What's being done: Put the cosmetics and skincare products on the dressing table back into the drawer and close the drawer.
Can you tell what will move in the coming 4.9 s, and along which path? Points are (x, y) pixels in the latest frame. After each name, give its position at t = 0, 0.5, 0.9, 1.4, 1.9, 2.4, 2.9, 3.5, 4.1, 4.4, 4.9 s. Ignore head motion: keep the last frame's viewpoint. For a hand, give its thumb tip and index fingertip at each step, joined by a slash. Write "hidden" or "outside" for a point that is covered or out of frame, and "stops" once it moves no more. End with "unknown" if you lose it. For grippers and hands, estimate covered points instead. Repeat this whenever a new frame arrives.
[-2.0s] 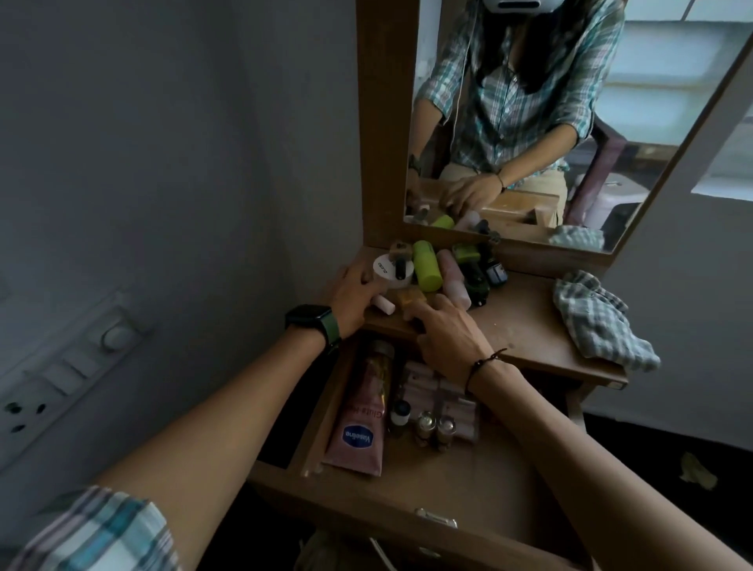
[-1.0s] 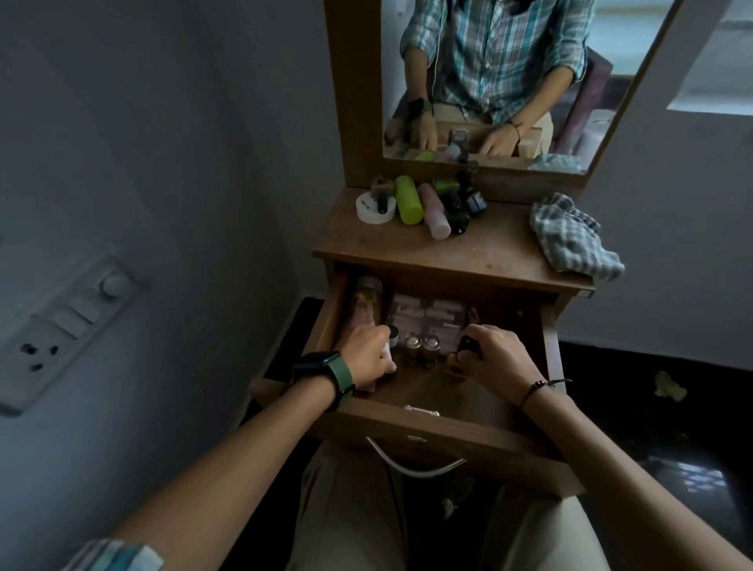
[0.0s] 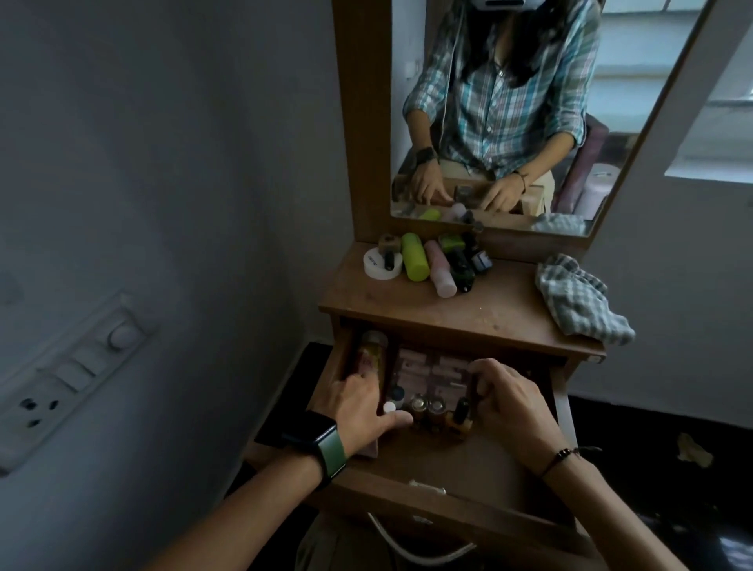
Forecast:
beige nail polish with black cap: (388, 250) (390, 249) (389, 244) (389, 290) (425, 432) (417, 425) (413, 423) stops
pink bottle: (440, 268) (435, 259) (431, 252) (496, 287) (535, 415) (508, 386) (507, 377) (515, 401) stops
lime green nail polish: (452, 243) (452, 243) (452, 243) (452, 243) (452, 243) (452, 243) (452, 243) (452, 243) (455, 244) (453, 249) (449, 288)
left hand: (407, 408)/(372, 368) (380, 262)/(395, 246) (387, 261)/(389, 246) (371, 272)/(379, 262) (413, 432)/(426, 421) (408, 411)/(424, 409) (405, 413)/(419, 407) (426, 369)/(440, 349) (445, 254)/(466, 245) (440, 263)/(458, 260) (431, 268)/(452, 264)
right hand: (485, 396)/(471, 378) (430, 248)/(435, 243) (436, 256)/(439, 248) (513, 281)/(528, 277) (533, 394)/(562, 403) (526, 392)/(515, 386) (514, 382)/(505, 373) (495, 332)/(504, 334) (455, 277)/(482, 257) (451, 288)/(472, 267) (472, 291)/(483, 277)

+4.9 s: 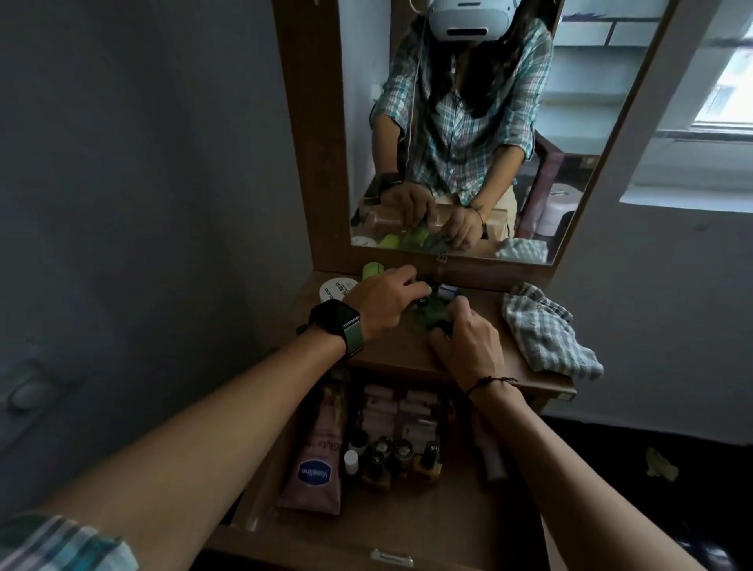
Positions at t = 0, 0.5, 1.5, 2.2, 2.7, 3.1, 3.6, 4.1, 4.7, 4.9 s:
lime green nail polish: (411, 327) (403, 401) (413, 488) hidden hidden hidden (412, 476) stops
translucent green bottle with black cap: (435, 313) (472, 351) (460, 516) (409, 517) (353, 501) (357, 498) (358, 489) stops
small clear pinkish nail polish: hidden (439, 276) (439, 276) (439, 276) (439, 276) (439, 276) (439, 276) (435, 261) (428, 353) (401, 470)
small dark bottle with label: (445, 292) (445, 292) (445, 292) (445, 292) (445, 292) (445, 292) (445, 292) (439, 282) (500, 423) (470, 479)
left hand: (394, 302)/(415, 297) (402, 396)/(413, 382) (410, 459)/(436, 463) (342, 457)/(377, 435) (303, 439)/(325, 435) (309, 455)/(322, 462) (343, 394)/(359, 382) (436, 264)/(424, 256) (446, 368)/(433, 363) (411, 492)/(406, 473)
right hand: (437, 326)/(449, 310) (486, 332)/(497, 323) (461, 485)/(472, 480) (404, 489)/(416, 486) (344, 467)/(356, 461) (347, 474)/(362, 451) (473, 329)/(473, 333) (441, 285)/(441, 278) (483, 443)/(486, 416) (453, 505)/(459, 478)

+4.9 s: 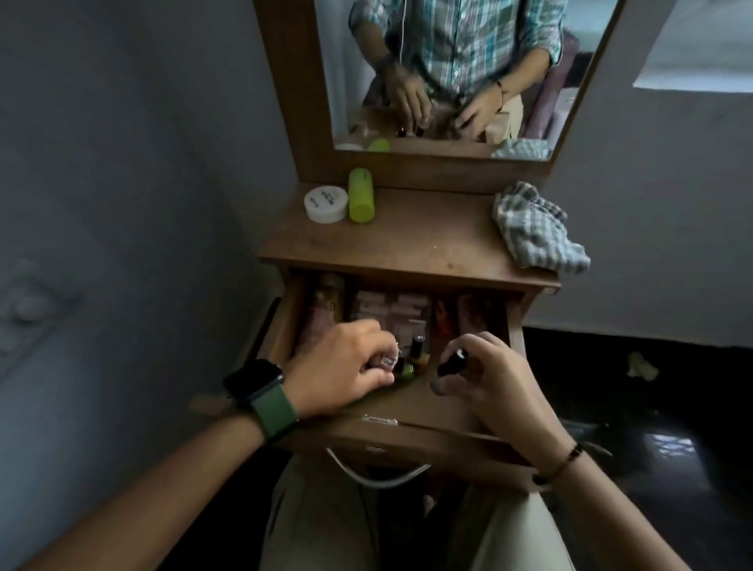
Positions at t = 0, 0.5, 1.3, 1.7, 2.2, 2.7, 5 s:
small clear pinkish nail polish: (387, 358) hidden hidden hidden (385, 380) stops
small dark bottle with label: (453, 366) (425, 378) (424, 370) stops
round white nail polish remover jar: (326, 204) (326, 204) (326, 204) (326, 204) (333, 202) (351, 224) (417, 406)
lime green cylindrical bottle: (361, 195) (361, 195) (361, 195) (361, 195) (362, 195) (382, 211) (467, 342)
left hand: (397, 375)/(392, 361) (390, 383)/(393, 366) (378, 397)/(378, 368) (392, 371)/(376, 354) (340, 206)/(320, 165) (380, 241)/(349, 203) (414, 362)/(439, 351)
right hand: (437, 386)/(442, 365) (424, 379)/(418, 367) (418, 364)/(424, 343) (427, 338)/(445, 350) (347, 193)/(375, 178) (384, 206)/(396, 211) (462, 331)/(482, 325)

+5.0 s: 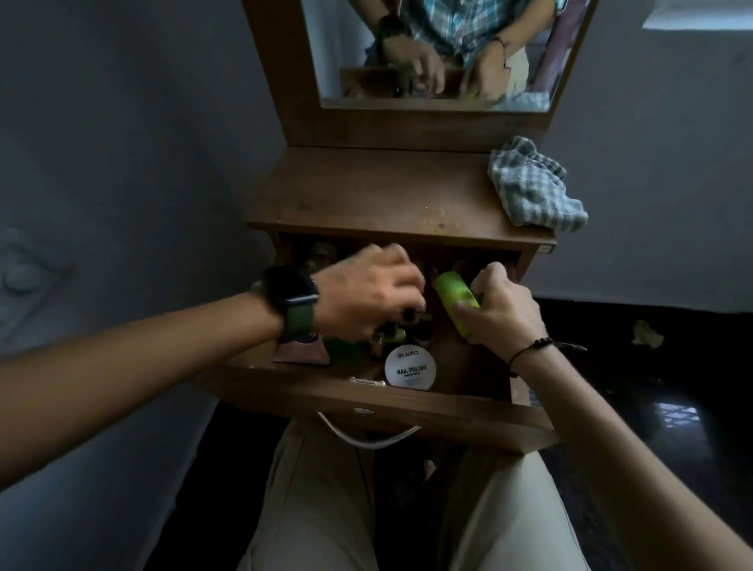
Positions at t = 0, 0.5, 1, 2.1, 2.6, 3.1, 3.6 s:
lime green cylindrical bottle: (459, 304) (448, 320) (444, 330) (440, 292) hidden hidden hidden
wooden drawer with metal handle: (365, 412) (365, 412) (365, 412) (373, 344) (382, 294) (388, 261) (389, 251)
left hand: (401, 322)/(428, 311) (335, 291)/(353, 287) (329, 288)/(346, 290) (286, 244)/(271, 214) (343, 288)/(339, 205) (343, 253)/(331, 200) (336, 240)/(332, 208)
right hand: (453, 292)/(474, 286) (453, 321)/(464, 310) (441, 336)/(463, 325) (478, 267)/(510, 249) (436, 295)/(462, 224) (448, 272)/(458, 225) (445, 243)/(455, 224)

